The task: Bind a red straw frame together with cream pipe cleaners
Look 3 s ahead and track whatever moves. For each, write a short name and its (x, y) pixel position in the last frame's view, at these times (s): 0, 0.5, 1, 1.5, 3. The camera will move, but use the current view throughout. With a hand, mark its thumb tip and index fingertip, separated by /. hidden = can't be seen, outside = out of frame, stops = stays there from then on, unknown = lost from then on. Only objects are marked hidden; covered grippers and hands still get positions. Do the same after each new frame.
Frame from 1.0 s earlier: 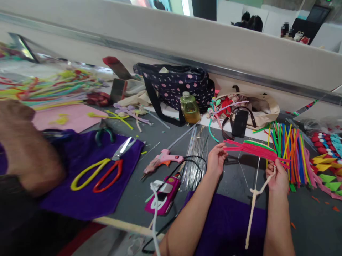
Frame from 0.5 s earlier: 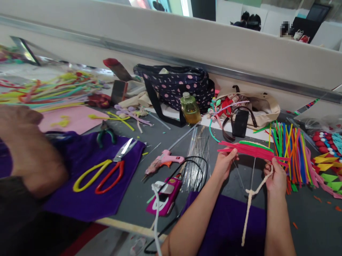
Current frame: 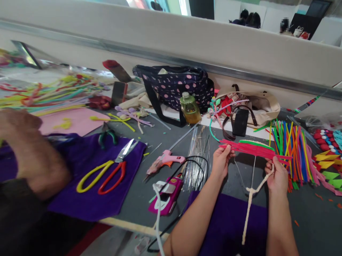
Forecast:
left hand: (231, 146)/(230, 148) (228, 146)/(225, 140) (217, 144)/(227, 143) (235, 147)/(234, 150) (235, 146)/(232, 151)

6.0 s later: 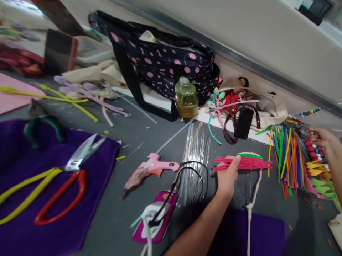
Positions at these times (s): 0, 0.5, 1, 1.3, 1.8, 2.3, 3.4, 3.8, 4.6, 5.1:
red and green pipe-cleaner frame with cream handle: (246, 164) (254, 164) (251, 156) (253, 163) (255, 164) (256, 166) (259, 162) (259, 163) (254, 161) (252, 157)
scissors with yellow and orange-red handles: hidden (296, 155) (256, 175) (249, 176) (249, 176) (249, 176) (249, 176) (249, 176) (251, 173) (261, 184)
left hand: (240, 156)/(237, 163) (231, 153)/(228, 162) (228, 151)/(225, 159) (235, 153)/(229, 160) (239, 156)/(232, 161) (241, 157)/(233, 163) (242, 158)/(236, 158) (239, 156)/(235, 158) (234, 151)/(232, 155) (232, 149)/(230, 154)

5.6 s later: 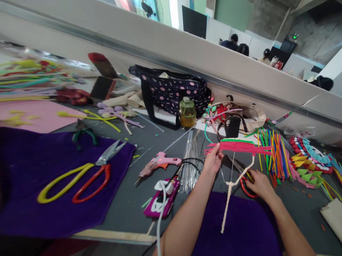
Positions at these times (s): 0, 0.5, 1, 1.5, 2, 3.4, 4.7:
red and green pipe-cleaner frame with cream handle: (237, 147) (236, 146) (237, 147) (237, 150) (238, 150) (234, 151) (242, 154)
scissors with yellow and orange-red handles: (247, 176) (270, 181) (269, 193) (264, 179) (265, 179) (255, 176) (270, 170)
left hand: (219, 144)/(218, 147) (217, 144)/(218, 147) (219, 145)/(219, 148) (221, 145)/(220, 148) (223, 145)/(221, 148) (218, 146)/(217, 149) (225, 147)/(224, 151)
right hand: (247, 179)/(247, 169) (265, 190)/(265, 177) (261, 194)/(268, 186) (255, 179)/(264, 171) (256, 179)/(263, 171) (251, 177)/(250, 176) (261, 166)/(262, 165)

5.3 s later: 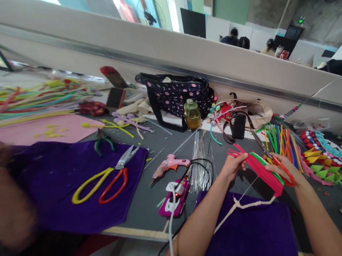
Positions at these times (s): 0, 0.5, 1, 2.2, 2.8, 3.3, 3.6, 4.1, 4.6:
red and green pipe-cleaner frame with cream handle: (262, 171) (280, 150) (257, 152) (236, 147) (240, 149) (240, 150) (240, 150) (238, 150) (237, 150)
scissors with yellow and orange-red handles: (273, 159) (297, 156) (275, 165) (279, 172) (268, 171) (268, 170) (268, 171) (264, 171) (263, 171)
left hand: (248, 154)/(246, 159) (253, 165)/(255, 152) (250, 159)/(250, 151) (235, 145)/(236, 143) (239, 149)/(240, 143) (239, 149)/(239, 143) (240, 149)/(239, 143) (239, 149)/(239, 148) (239, 150)/(237, 150)
right hand: (265, 169)/(264, 159) (285, 153)/(287, 150) (263, 157)/(270, 157) (271, 171)/(273, 168) (260, 173)/(266, 166) (260, 172)/(266, 165) (259, 172)/(263, 168) (257, 171)/(259, 172) (256, 170)/(258, 172)

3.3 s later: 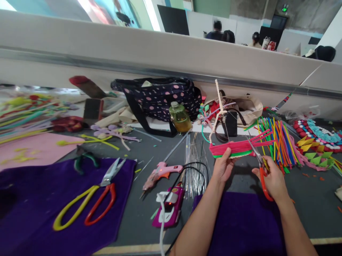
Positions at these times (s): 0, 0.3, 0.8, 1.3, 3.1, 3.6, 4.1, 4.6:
red and green pipe-cleaner frame with cream handle: (232, 149) (232, 149) (230, 149) (230, 149) (217, 146) (217, 145) (218, 146) (227, 148)
scissors with yellow and orange-red handles: (262, 166) (262, 167) (258, 167) (257, 167) (259, 146) (253, 141) (268, 141) (267, 142)
left hand: (231, 148)/(231, 141) (231, 148)/(231, 141) (231, 148)/(231, 147) (231, 149)/(230, 148) (218, 144)/(216, 143) (218, 144)/(217, 142) (219, 144)/(217, 142) (227, 147)/(226, 143)
right hand: (254, 168)/(260, 160) (253, 168)/(258, 164) (251, 168)/(254, 168) (251, 167)/(254, 168) (255, 145)/(256, 145) (251, 140)/(253, 137) (265, 145)/(270, 139) (248, 149)/(246, 143)

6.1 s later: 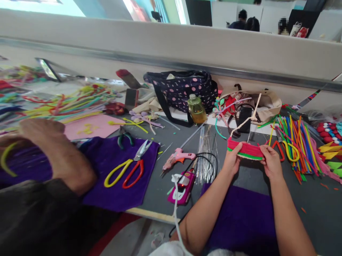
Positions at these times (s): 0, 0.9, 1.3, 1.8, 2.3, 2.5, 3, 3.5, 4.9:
red and green pipe-cleaner frame with cream handle: (246, 149) (245, 150) (246, 150) (246, 150) (245, 149) (246, 148) (250, 150) (247, 153) (253, 156)
left hand: (243, 144)/(245, 143) (242, 144)/(243, 143) (235, 141)/(235, 139) (233, 140)/(233, 139) (231, 139)/(231, 138) (230, 140)/(226, 137) (250, 151)/(254, 146) (249, 149)/(253, 149) (238, 143)/(237, 141)
right hand: (261, 147)/(261, 150) (260, 147)/(258, 148) (261, 147)/(259, 148) (262, 147)/(259, 147) (258, 154)/(257, 143) (258, 152)/(258, 143) (254, 153)/(253, 145) (255, 153)/(252, 145) (268, 146)/(267, 142)

